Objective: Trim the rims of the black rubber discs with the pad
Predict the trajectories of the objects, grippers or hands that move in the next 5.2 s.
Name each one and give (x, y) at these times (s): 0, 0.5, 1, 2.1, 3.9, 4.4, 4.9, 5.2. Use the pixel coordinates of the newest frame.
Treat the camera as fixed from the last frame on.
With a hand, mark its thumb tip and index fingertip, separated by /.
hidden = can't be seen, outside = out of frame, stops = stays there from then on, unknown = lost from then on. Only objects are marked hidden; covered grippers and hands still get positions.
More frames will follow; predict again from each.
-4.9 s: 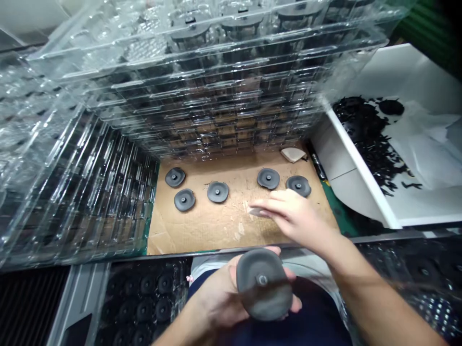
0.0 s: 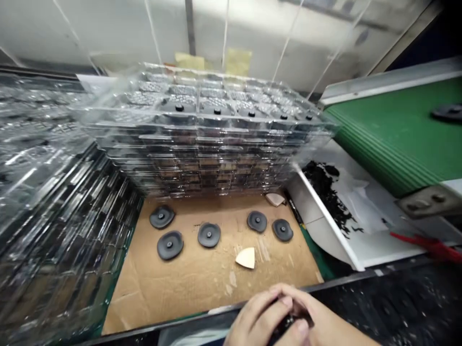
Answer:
black rubber disc: (289, 320) (219, 262) (217, 248) (217, 260) hidden (255, 276) (235, 262) (236, 261)
cream triangular pad: (246, 258) (247, 252) (228, 236) (225, 242) (263, 276) (264, 240) (253, 246) (251, 248)
right hand: outside/(260, 302) (251, 262)/(247, 249) (238, 247)/(226, 242) (235, 261)/(221, 253) (273, 278)/(246, 294) (261, 237)/(252, 230) (255, 253)/(248, 246) (250, 270)/(241, 267)

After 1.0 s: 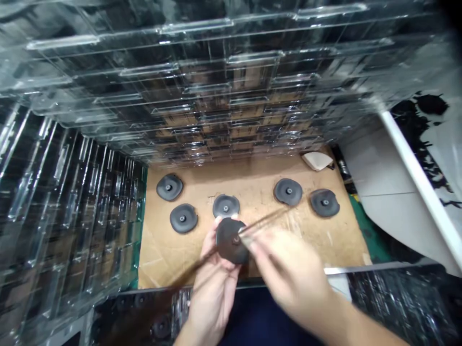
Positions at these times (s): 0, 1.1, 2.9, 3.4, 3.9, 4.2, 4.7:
black rubber disc: (233, 240) (233, 267) hidden (303, 335) (258, 261) (260, 266) (268, 294)
cream triangular pad: (248, 237) (244, 274) hidden (307, 238) (280, 227) (281, 240) (288, 316)
left hand: (231, 249)/(217, 220) (241, 275)/(219, 236) unknown
right hand: (263, 244)/(246, 236) (262, 288)/(238, 275) unknown

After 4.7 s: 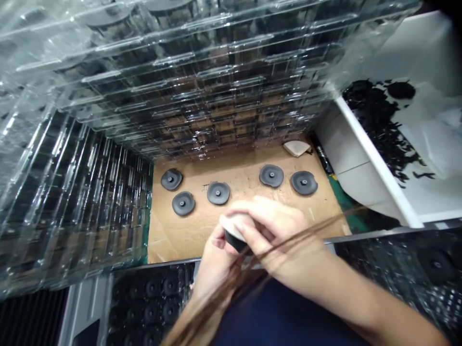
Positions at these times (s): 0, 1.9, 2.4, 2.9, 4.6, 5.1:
black rubber disc: (236, 237) (260, 267) (250, 263) (241, 261) hidden (236, 268)
cream triangular pad: (232, 227) (272, 217) (241, 237) (234, 226) (230, 311) (223, 267)
left hand: (247, 236)/(241, 213) (269, 262)/(269, 241) unknown
right hand: (239, 231)/(220, 227) (274, 237)/(256, 230) (249, 262)/(224, 269) (248, 230)/(230, 233) (247, 306)/(226, 338) (272, 230)/(259, 233)

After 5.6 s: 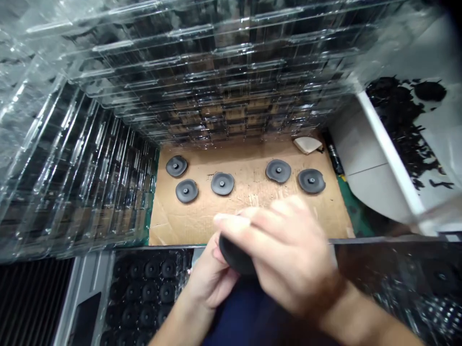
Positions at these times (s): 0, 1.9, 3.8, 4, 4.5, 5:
black rubber disc: (237, 254) (220, 230) (242, 247) (232, 243) (232, 231) (238, 224)
cream triangular pad: (222, 221) (219, 203) (248, 200) (263, 218) (267, 214) (232, 245)
left hand: (241, 241)/(245, 227) (225, 238)/(220, 196) (219, 245)/(251, 221) (208, 243)/(238, 218) (211, 230)/(232, 203) (247, 237)/(239, 206)
right hand: (246, 229)/(219, 227) (243, 219)/(220, 209) (262, 210)/(242, 207) (270, 213)/(263, 203) (264, 218)/(259, 208) (244, 249)/(222, 235)

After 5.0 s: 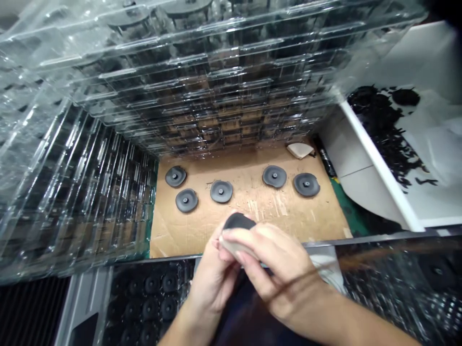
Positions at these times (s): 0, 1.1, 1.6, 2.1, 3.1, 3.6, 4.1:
black rubber disc: (240, 229) (256, 262) (249, 255) (246, 256) (267, 257) (270, 282) (298, 284)
cream triangular pad: (235, 249) (265, 214) (251, 244) (255, 218) (264, 213) stops
left hand: (248, 241)/(240, 211) (241, 253)/(267, 239) (259, 262)/(272, 237) (242, 263)/(249, 223) (279, 279)/(222, 222) (291, 314)/(281, 261) (318, 319)/(268, 212)
right hand: (246, 252)/(224, 240) (268, 216)/(252, 216) (277, 240)/(252, 235) (271, 220)/(249, 223) (286, 247)/(279, 236) (288, 305)/(280, 283) (320, 309)/(315, 291)

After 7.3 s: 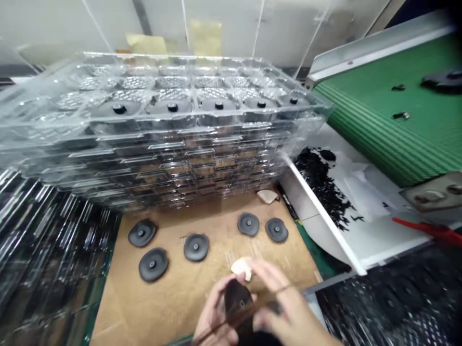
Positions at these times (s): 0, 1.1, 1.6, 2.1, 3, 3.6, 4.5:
black rubber disc: (239, 305) (225, 314) hidden hidden (215, 291) (213, 288) (219, 303)
cream triangular pad: (242, 267) (245, 327) outside (227, 325) (245, 277) (249, 267) (266, 309)
left hand: (234, 325)/(232, 276) (219, 329)/(223, 272) unknown
right hand: (247, 299)/(244, 257) (252, 329)/(231, 327) (242, 333)/outside (260, 330)/(233, 333) (248, 280)/(241, 268) (250, 269)/(244, 259) (266, 330)/(244, 322)

